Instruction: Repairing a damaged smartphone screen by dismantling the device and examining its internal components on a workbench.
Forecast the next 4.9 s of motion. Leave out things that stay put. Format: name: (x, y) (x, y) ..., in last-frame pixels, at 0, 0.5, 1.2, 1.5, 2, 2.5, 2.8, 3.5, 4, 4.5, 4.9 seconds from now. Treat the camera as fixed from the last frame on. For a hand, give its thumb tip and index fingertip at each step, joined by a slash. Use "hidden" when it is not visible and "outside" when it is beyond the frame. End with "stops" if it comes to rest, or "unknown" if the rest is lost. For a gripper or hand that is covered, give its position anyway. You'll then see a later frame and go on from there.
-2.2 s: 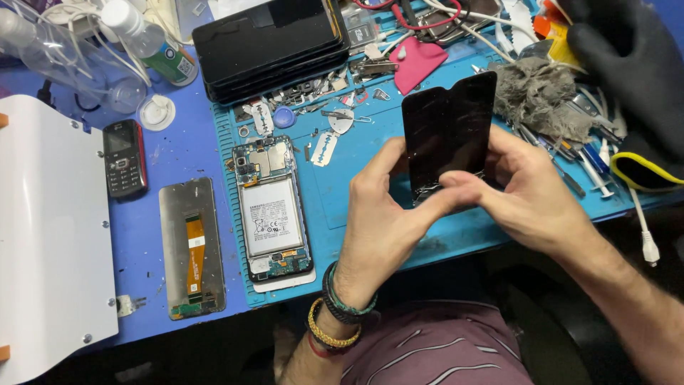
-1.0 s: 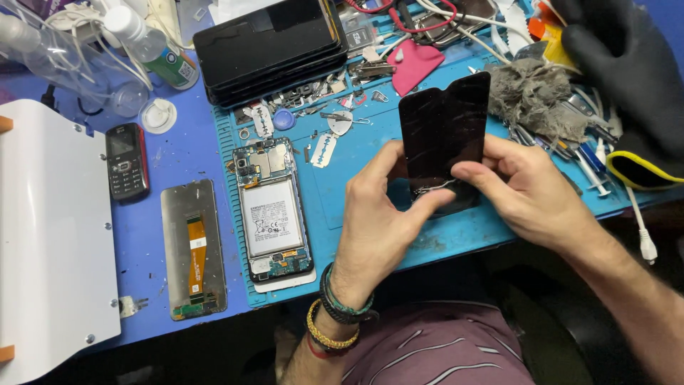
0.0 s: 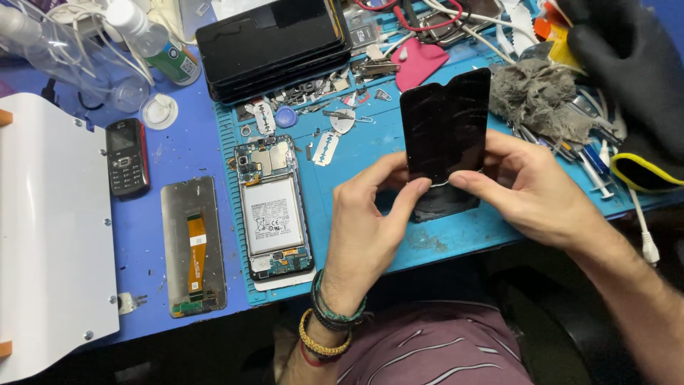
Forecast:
left hand: (423, 189)/(421, 159) (421, 184)/(422, 160) (437, 209)/(425, 153) (418, 190)/(417, 158) (438, 205)/(423, 154) (418, 216)/(417, 156) (419, 191)/(420, 161) (426, 198)/(420, 169) (438, 206)/(426, 165) (431, 201)/(422, 183) (430, 202)/(425, 183)
right hand: (462, 185)/(449, 159) (435, 193)/(438, 142) (430, 191)/(441, 130) (436, 209)/(440, 131) (432, 195)/(440, 131) (430, 190)/(444, 143) (437, 203)/(441, 139) (445, 209)/(440, 134) (452, 193)/(442, 145) (449, 179)/(444, 157) (463, 211)/(444, 158)

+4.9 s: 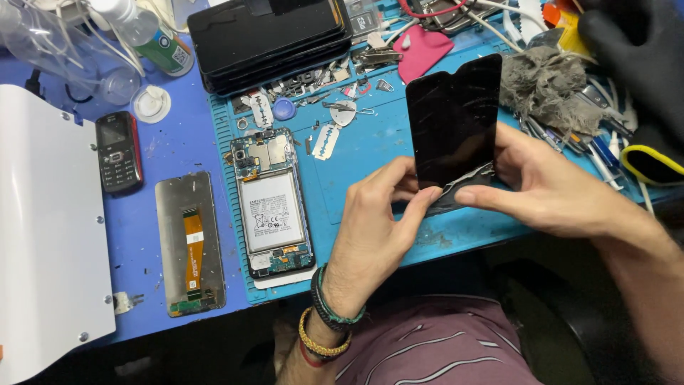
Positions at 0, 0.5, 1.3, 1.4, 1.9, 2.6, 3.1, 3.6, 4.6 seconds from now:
right hand: (469, 207)/(449, 152) (468, 188)/(454, 161) (492, 176)/(486, 161) (495, 180)/(487, 159) (486, 189)/(479, 165) (489, 185)/(481, 155) (493, 197)/(479, 154) (498, 184)/(488, 167) (489, 189)/(478, 168)

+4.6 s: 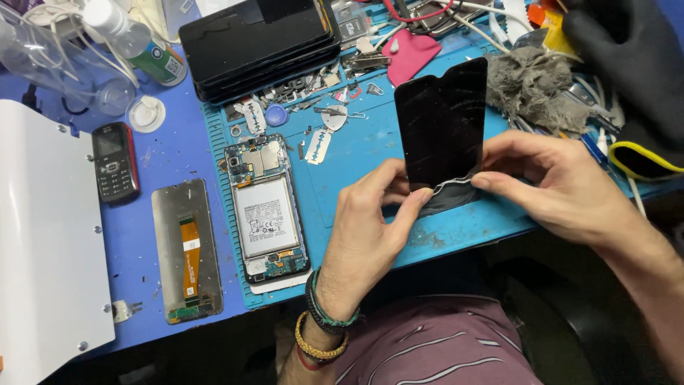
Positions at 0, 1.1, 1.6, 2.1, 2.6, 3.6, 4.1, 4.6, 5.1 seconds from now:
right hand: (482, 187)/(470, 167) (483, 187)/(471, 176) (476, 184)/(479, 181) (472, 180)/(473, 179) (479, 186)/(468, 170) (512, 147)/(497, 133) (484, 187)/(482, 174) (483, 183)/(478, 171) (484, 177)/(479, 169)

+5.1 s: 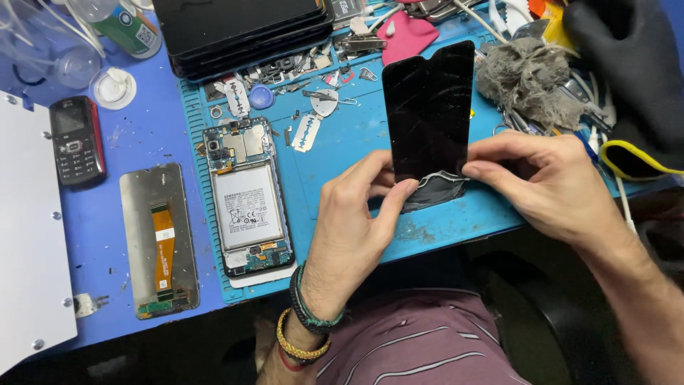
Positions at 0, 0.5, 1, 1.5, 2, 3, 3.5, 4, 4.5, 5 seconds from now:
right hand: (474, 172)/(469, 162) (466, 172)/(469, 162) (450, 171)/(454, 158) (448, 167)/(453, 158) (449, 212)/(449, 159) (439, 193)/(448, 151) (441, 182)/(451, 151) (447, 176)/(453, 162) (456, 219)/(449, 167) (461, 199)/(449, 174)

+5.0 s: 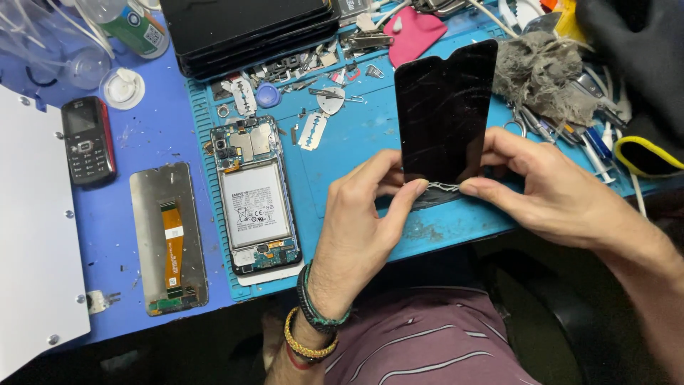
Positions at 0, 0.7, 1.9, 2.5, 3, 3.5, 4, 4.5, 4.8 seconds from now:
left hand: (421, 189)/(416, 169) (421, 190)/(415, 172) (410, 176)/(409, 177) (428, 211)/(421, 168) (408, 210)/(412, 173) (409, 189)/(407, 177) (425, 200)/(416, 182) (414, 208)/(411, 177) (420, 191)/(407, 190)
right hand: (469, 195)/(458, 169) (477, 206)/(456, 167) (438, 206)/(455, 140) (436, 196)/(451, 139) (424, 182)/(447, 134) (427, 212)/(445, 131) (427, 198)/(449, 128) (440, 191)/(441, 145) (445, 204)/(440, 146)

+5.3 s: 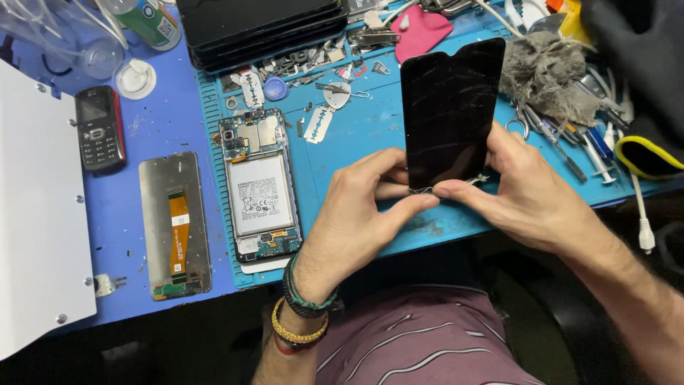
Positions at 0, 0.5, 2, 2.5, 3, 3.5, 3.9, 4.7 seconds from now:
black phone display panel with crumpled film: (450, 118) (449, 116) (449, 116) (446, 116) (422, 109) (381, 108) (352, 175) (339, 168)
left hand: (431, 206)/(420, 177) (415, 202)/(413, 176) (428, 201)/(418, 182) (415, 217)/(416, 168) (396, 167)/(401, 157) (409, 172)/(386, 145) (428, 187)/(411, 103) (382, 152)/(369, 112)
right hand: (444, 192)/(444, 147) (437, 188)/(449, 142) (435, 199)/(458, 118) (425, 193)/(443, 133) (461, 146)/(454, 103) (473, 120)/(466, 78) (442, 148)/(427, 82) (432, 157)/(427, 182)

